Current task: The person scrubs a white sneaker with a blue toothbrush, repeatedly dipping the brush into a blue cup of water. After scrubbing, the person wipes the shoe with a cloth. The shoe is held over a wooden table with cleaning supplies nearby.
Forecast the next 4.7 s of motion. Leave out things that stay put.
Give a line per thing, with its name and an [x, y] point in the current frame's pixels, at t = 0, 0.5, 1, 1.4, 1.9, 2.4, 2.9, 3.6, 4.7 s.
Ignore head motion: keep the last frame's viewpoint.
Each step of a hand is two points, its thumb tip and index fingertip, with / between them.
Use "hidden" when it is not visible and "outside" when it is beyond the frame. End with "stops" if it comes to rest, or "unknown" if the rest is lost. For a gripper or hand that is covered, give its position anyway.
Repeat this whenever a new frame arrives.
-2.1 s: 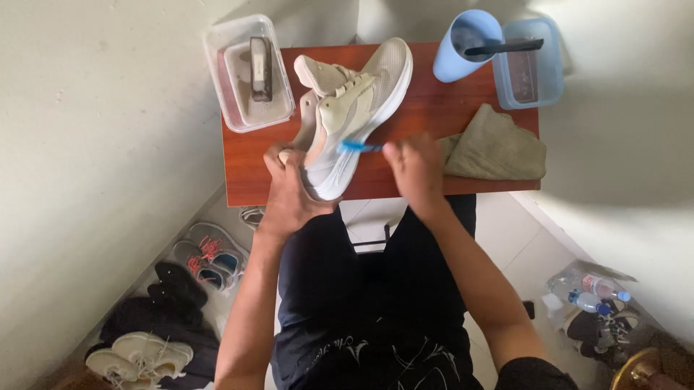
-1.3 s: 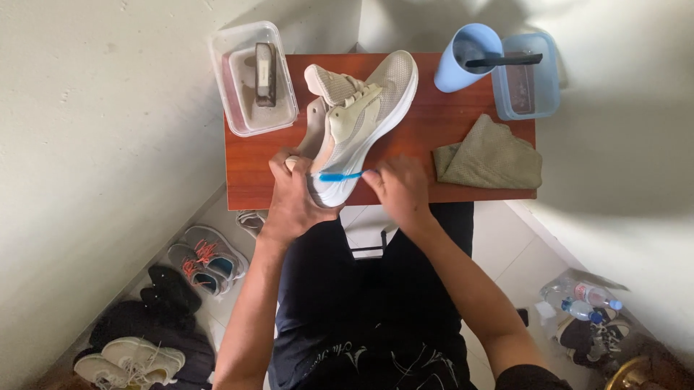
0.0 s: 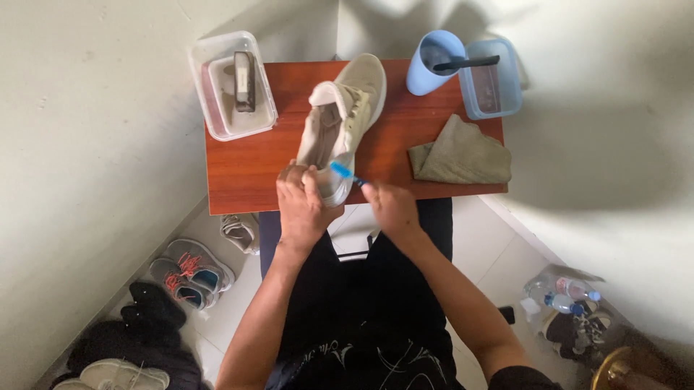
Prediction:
white sneaker: [344, 126] [352, 123] [350, 125] [347, 124] [331, 119] [330, 119] [329, 120] [333, 122] [327, 126]
blue toothbrush: [355, 179] [394, 161] [452, 72] [453, 67] [452, 83] [347, 162] [334, 176] [341, 180] [347, 170]
left hand: [339, 192]/[312, 166] [353, 199]/[333, 173] [350, 195]/[336, 172] [348, 200]/[321, 169] [334, 202]/[290, 158] [335, 202]/[292, 159] [337, 203]/[294, 159] [341, 203]/[304, 160] [336, 209]/[298, 161]
right hand: [360, 189]/[378, 204] [408, 182]/[406, 180] [463, 91]/[458, 91] [473, 83]/[464, 87] [470, 117]/[465, 104] [363, 163]/[368, 170] [346, 180]/[368, 191] [353, 184]/[376, 194] [353, 163]/[372, 180]

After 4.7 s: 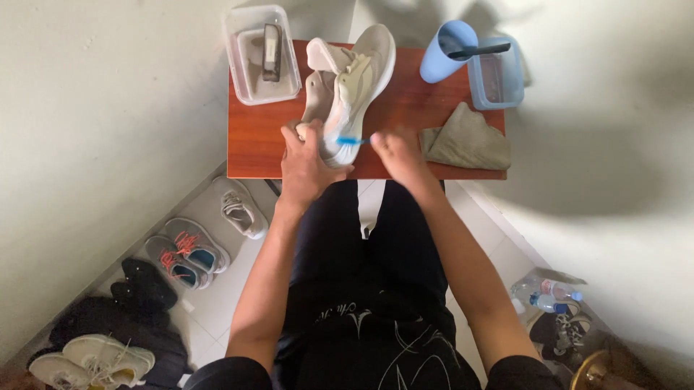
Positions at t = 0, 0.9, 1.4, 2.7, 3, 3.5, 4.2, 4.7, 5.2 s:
white sneaker: [349, 93] [344, 91] [342, 89] [342, 88] [342, 88] [346, 91] [345, 91] [343, 90] [335, 87]
blue toothbrush: [361, 142] [369, 118] [354, 136] [363, 110] [363, 119] [360, 145] [371, 139] [369, 129] [371, 110]
right hand: [368, 134]/[383, 154] [379, 119]/[393, 130] [363, 130]/[374, 146] [372, 117]/[378, 137] [372, 125]/[381, 149] [365, 139]/[386, 150] [380, 137]/[398, 137] [377, 125]/[393, 133] [381, 112]/[391, 128]

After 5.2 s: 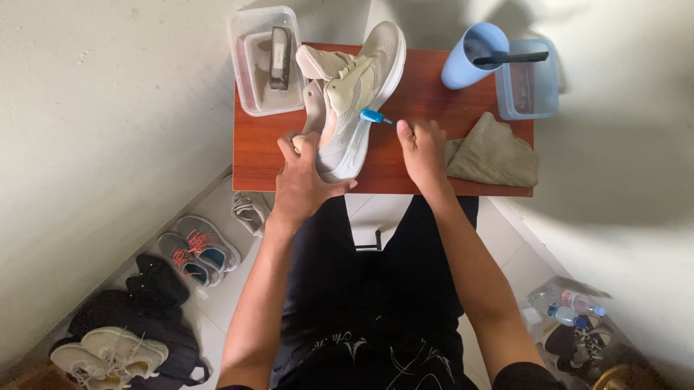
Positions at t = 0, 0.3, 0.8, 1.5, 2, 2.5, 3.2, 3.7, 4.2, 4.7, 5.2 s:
white sneaker: [348, 100] [350, 99] [355, 100] [368, 104] [369, 104] [372, 107] [349, 97] [348, 97] [351, 115] [355, 114] [360, 117]
blue toothbrush: [387, 121] [380, 123] [384, 127] [364, 156] [373, 148] [380, 148] [398, 131] [393, 125] [393, 131] [361, 161] [375, 154]
left hand: [354, 192]/[317, 141] [355, 191]/[318, 140] [358, 192]/[323, 142] [361, 191]/[327, 141] [368, 191]/[323, 140] [365, 189]/[334, 146] [354, 187]/[312, 130] [363, 181]/[315, 138] [356, 200]/[316, 154] stops
right hand: [397, 125]/[408, 140] [391, 125]/[404, 135] [394, 131]/[404, 151] [376, 158]/[402, 161] [383, 153]/[404, 159] [392, 152]/[411, 165] [411, 134]/[422, 154] [401, 129]/[408, 147] [402, 136]/[418, 154] [373, 156]/[392, 166] [387, 155]/[409, 162]

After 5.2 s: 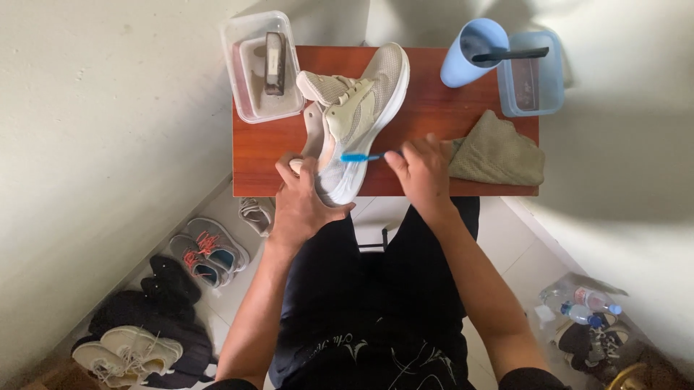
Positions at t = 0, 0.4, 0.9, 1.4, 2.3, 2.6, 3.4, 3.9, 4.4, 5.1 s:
blue toothbrush: [371, 157] [364, 176] [362, 171] [384, 136] [386, 113] [365, 158] [355, 190] [355, 194] [367, 165] [371, 135]
left hand: [353, 207]/[314, 163] [354, 206]/[316, 162] [357, 209]/[323, 166] [355, 211]/[321, 169] [357, 211]/[325, 167] [355, 210]/[321, 167] [356, 214]/[321, 161] [358, 215]/[328, 164] [354, 211]/[318, 162] [354, 211]/[319, 164]
right hand: [382, 158]/[407, 164] [376, 173]/[403, 177] [376, 169]/[395, 174] [395, 143]/[404, 165] [396, 124]/[410, 146] [372, 162]/[389, 177] [367, 189]/[387, 185] [364, 191]/[386, 184] [375, 166]/[398, 173] [383, 142]/[399, 160]

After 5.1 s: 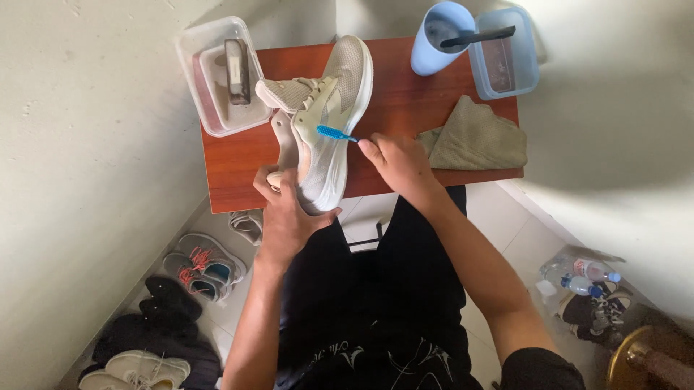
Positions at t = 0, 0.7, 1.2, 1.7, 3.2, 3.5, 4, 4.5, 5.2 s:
white sneaker: [322, 122] [330, 124] [329, 125] [330, 125] [357, 120] stops
blue toothbrush: [347, 136] [363, 116] [367, 109] [366, 117] [383, 123] [385, 154] [377, 115] [396, 148] [446, 43]
left hand: [338, 216]/[296, 173] [343, 217]/[307, 177] [346, 217]/[307, 178] [345, 216]/[306, 176] [364, 188]/[346, 188] [373, 155]/[365, 96] [351, 151]/[345, 118] [362, 151]/[357, 112] [428, 146]/[432, 125]
right hand: [360, 142]/[379, 158] [373, 125]/[392, 149] [378, 122]/[396, 142] [377, 126]/[404, 149] [396, 137]/[393, 168] [393, 168]/[392, 201] [389, 134]/[386, 158] [409, 167]/[407, 163] [485, 73]/[468, 82]

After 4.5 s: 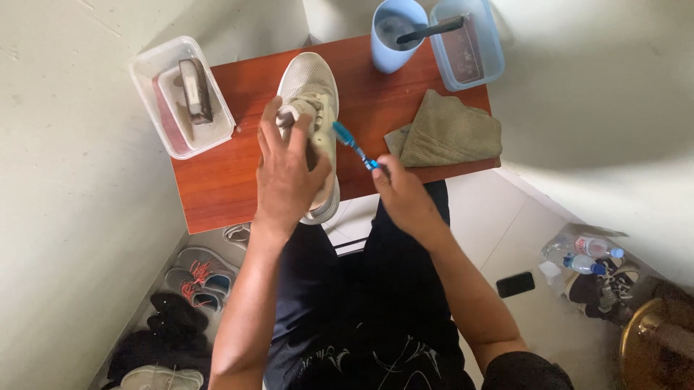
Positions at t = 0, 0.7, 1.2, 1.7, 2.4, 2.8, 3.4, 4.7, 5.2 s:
white sneaker: [312, 130] [308, 129] [308, 129] [302, 124] [306, 148] [299, 144] [298, 142] [306, 144] [305, 144]
blue toothbrush: [360, 152] [401, 39] [415, 41] [410, 57] [407, 74] [344, 159] [333, 149] [339, 177] [337, 159]
left hand: [323, 160]/[310, 122] [388, 149]/[389, 128] [374, 162]/[371, 155] [331, 182]/[328, 170] [300, 199]/[292, 187] [288, 190]/[276, 171] [328, 193]/[276, 158] [341, 204]/[291, 157] [340, 218]/[287, 161]
right hand: [373, 171]/[375, 165] [446, 65]/[428, 77] [438, 60]/[442, 63] [434, 85]/[432, 78] [417, 110]/[415, 106] [361, 180]/[353, 161] [357, 177]/[346, 154] [358, 209]/[348, 182] [357, 187]/[345, 163]

